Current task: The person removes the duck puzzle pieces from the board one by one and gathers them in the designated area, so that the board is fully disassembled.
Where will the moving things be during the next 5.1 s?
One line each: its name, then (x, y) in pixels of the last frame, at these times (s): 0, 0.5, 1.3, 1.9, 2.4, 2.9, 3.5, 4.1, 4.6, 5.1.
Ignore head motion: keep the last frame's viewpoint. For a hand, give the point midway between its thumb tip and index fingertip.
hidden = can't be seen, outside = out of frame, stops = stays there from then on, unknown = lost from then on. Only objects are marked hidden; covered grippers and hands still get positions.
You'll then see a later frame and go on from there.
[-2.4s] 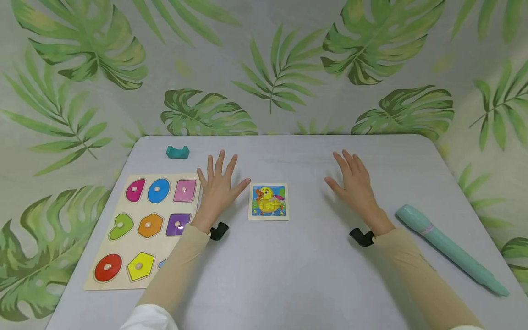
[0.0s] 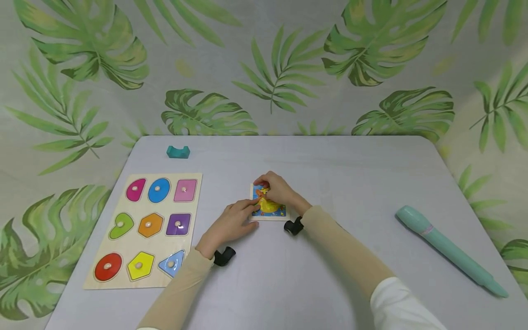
blue puzzle piece with orange beak: (258, 191) (259, 190) (305, 185) stops
duck head puzzle piece: (267, 192) (267, 192) (267, 192) (267, 192) (267, 192) (267, 192) (268, 191) (279, 185) (320, 187) (317, 187)
right hand: (264, 190) (263, 184) (309, 181) (307, 182) (277, 188) (271, 191) (272, 189) (284, 181) (322, 181) (322, 183)

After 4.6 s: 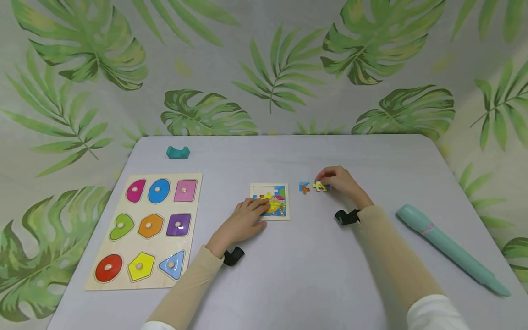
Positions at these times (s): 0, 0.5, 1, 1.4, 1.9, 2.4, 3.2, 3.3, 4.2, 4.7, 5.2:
blue and green corner puzzle piece: (280, 191) (280, 191) (280, 191) (280, 191) (282, 191) (281, 192) (305, 186) (319, 186) (331, 188) stops
right hand: (322, 180) (322, 183) (296, 187) (281, 193) (283, 194) (283, 190) (307, 179) (320, 179) (334, 182) (294, 192) (285, 197)

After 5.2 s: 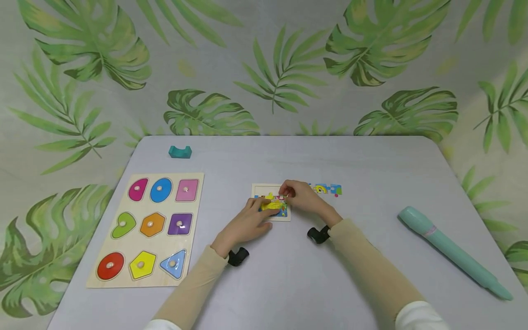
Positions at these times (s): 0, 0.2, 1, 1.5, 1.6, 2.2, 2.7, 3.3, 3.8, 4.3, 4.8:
pink and yellow duck tail puzzle piece: (282, 201) (282, 201) (294, 199) (329, 199) (333, 200) stops
yellow duck body puzzle piece: (271, 201) (271, 201) (271, 201) (271, 201) (271, 201) (271, 201) (271, 201) (270, 200) (269, 200) (275, 198) (311, 200)
right hand: (287, 197) (286, 197) (297, 193) (331, 194) (335, 195) (338, 195) (299, 194) (278, 198) (275, 196) (280, 193) (314, 193)

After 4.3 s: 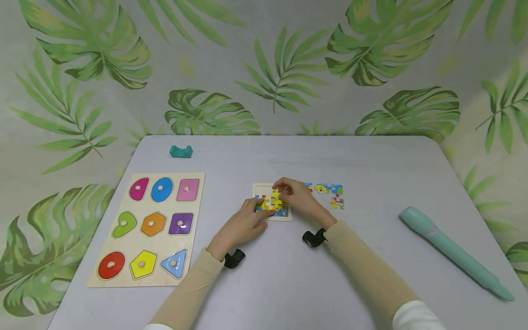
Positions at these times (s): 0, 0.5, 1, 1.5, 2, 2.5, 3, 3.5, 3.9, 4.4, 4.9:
yellow duck body puzzle piece: (276, 198) (311, 200) (321, 201) stops
blue and yellow duck chest puzzle piece: (260, 199) (260, 199) (260, 199) (260, 199) (260, 199) (259, 200) (260, 199) (266, 196) (293, 197) (306, 200) (306, 201)
right hand: (281, 193) (315, 193) (325, 195) (321, 193) (289, 196) (271, 198) (267, 197) (273, 193) (298, 192) (312, 197) (311, 195)

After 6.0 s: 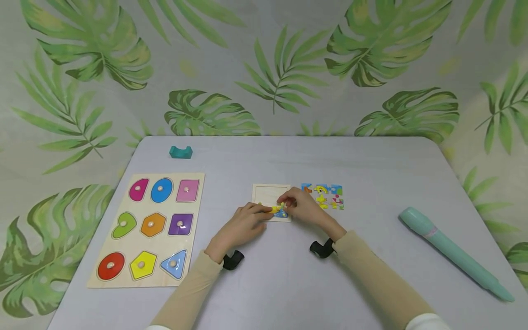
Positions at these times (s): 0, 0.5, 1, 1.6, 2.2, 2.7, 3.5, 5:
blue water corner puzzle piece: (281, 212) (282, 212) (314, 213) (336, 218) stops
yellow and blue duck belly puzzle piece: (274, 211) (274, 211) (274, 211) (274, 211) (274, 211) (274, 211) (270, 211) (321, 218)
left hand: (273, 218) (273, 219) (273, 219) (273, 219) (270, 219) (263, 219) stops
right hand: (285, 206) (286, 206) (318, 205) (340, 210) (328, 207) (287, 207) (276, 208) (322, 211)

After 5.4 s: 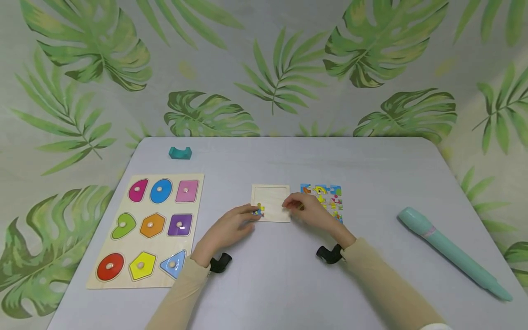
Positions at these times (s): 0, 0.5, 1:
right hand: (291, 208) (267, 207) (264, 208)

